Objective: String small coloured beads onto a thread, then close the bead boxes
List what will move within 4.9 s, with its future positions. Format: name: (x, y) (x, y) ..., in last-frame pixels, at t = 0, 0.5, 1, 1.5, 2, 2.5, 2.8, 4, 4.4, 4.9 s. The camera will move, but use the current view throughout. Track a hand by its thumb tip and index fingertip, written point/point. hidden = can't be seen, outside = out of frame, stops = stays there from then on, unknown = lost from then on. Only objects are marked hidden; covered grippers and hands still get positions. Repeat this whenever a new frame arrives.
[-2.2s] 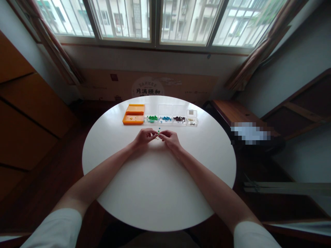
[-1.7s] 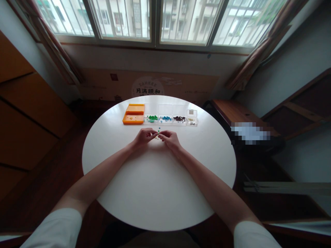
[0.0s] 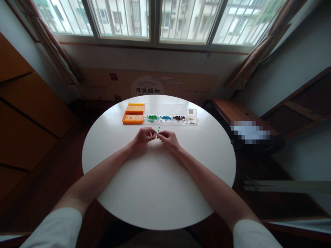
thin clear beading thread: (156, 134) (156, 134) (156, 134) (156, 134) (156, 134) (156, 133) (157, 133) (149, 126) (149, 125) (145, 123)
left hand: (156, 135)/(156, 136) (157, 135)/(157, 135) (157, 135)/(157, 136) (157, 135)/(158, 135) (157, 135)/(157, 136) (156, 135)/(157, 136) (156, 134)/(156, 135) (148, 123)/(149, 127) (149, 123)/(150, 127) (145, 121)/(146, 125)
right hand: (157, 135)/(157, 135) (158, 134)/(158, 135) (158, 135)/(158, 136) (158, 134)/(158, 135) (158, 135)/(158, 135) (158, 134)/(158, 135) (158, 133)/(158, 134) (155, 130)/(151, 130) (151, 131)/(150, 132) (147, 133)/(147, 133)

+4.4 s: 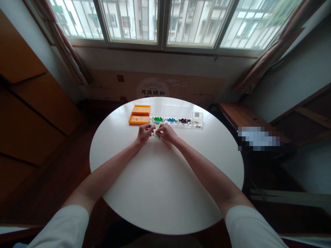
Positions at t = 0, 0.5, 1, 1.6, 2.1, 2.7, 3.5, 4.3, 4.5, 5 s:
thin clear beading thread: (155, 127) (151, 125) (159, 129) (163, 135) stops
small turquoise bead: (153, 136) (152, 135) (161, 134) (165, 136) stops
left hand: (155, 125)/(156, 129) (151, 123)/(152, 127) (158, 130)/(158, 132) (163, 139)/(165, 136) stops
right hand: (157, 133)/(155, 134) (153, 135)/(152, 134) (161, 133)/(160, 134) (165, 135)/(163, 138) stops

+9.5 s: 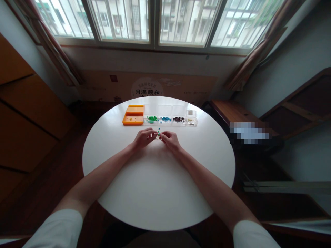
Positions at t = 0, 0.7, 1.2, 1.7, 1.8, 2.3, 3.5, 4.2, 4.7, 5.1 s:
thin clear beading thread: (157, 132) (148, 121) (147, 125) (148, 125) (148, 125) (151, 127) (157, 134) stops
left hand: (156, 135)/(157, 135) (144, 122)/(146, 125) (145, 122)/(147, 125) (146, 123)/(148, 126) (146, 123)/(148, 126) (150, 126)/(151, 129) (157, 136)/(158, 136) stops
right hand: (160, 134)/(159, 136) (156, 117)/(155, 118) (161, 130)/(158, 130) (158, 138)/(157, 138) (157, 138)/(156, 137) (157, 138)/(155, 139) (159, 135)/(158, 136) stops

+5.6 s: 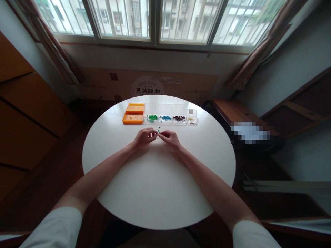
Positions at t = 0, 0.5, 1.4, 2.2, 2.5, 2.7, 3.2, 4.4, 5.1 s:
thin clear beading thread: (157, 134) (157, 133) (157, 133) (157, 133) (157, 133) (158, 133) (164, 128) (155, 130) (157, 133)
right hand: (159, 135)/(158, 135) (158, 135)/(158, 136) (158, 136)/(158, 136) (159, 135)/(158, 136) (158, 135)/(158, 136) (159, 134)/(159, 135) (187, 114)/(188, 115) (161, 126)/(162, 127) (158, 135)/(160, 135)

